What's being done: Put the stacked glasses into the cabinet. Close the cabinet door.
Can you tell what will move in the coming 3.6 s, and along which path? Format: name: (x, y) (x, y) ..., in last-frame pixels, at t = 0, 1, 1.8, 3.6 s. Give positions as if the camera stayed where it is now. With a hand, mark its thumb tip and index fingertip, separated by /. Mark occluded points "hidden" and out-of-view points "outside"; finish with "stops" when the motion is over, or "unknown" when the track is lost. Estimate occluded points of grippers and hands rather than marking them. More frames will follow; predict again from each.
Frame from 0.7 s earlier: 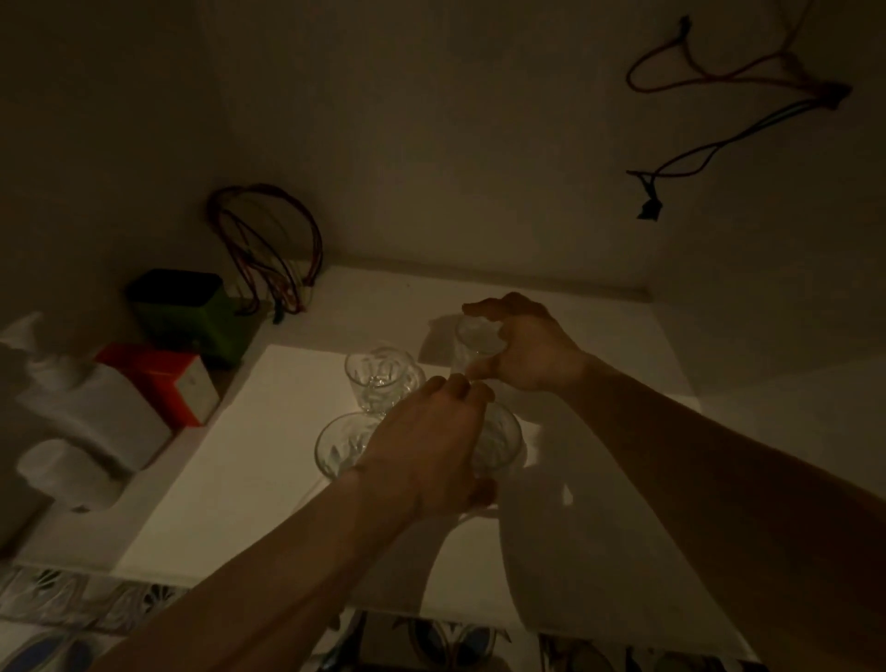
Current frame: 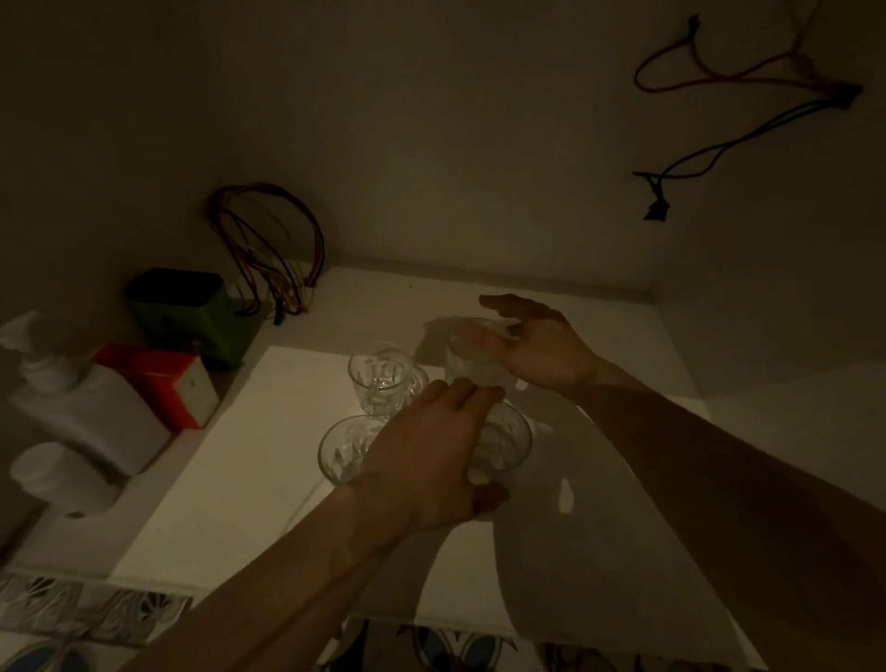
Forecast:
left hand: (513, 490)/(505, 382) (521, 454)/(444, 380) unknown
right hand: (462, 323)/(475, 302) (566, 407)/(583, 384) unknown

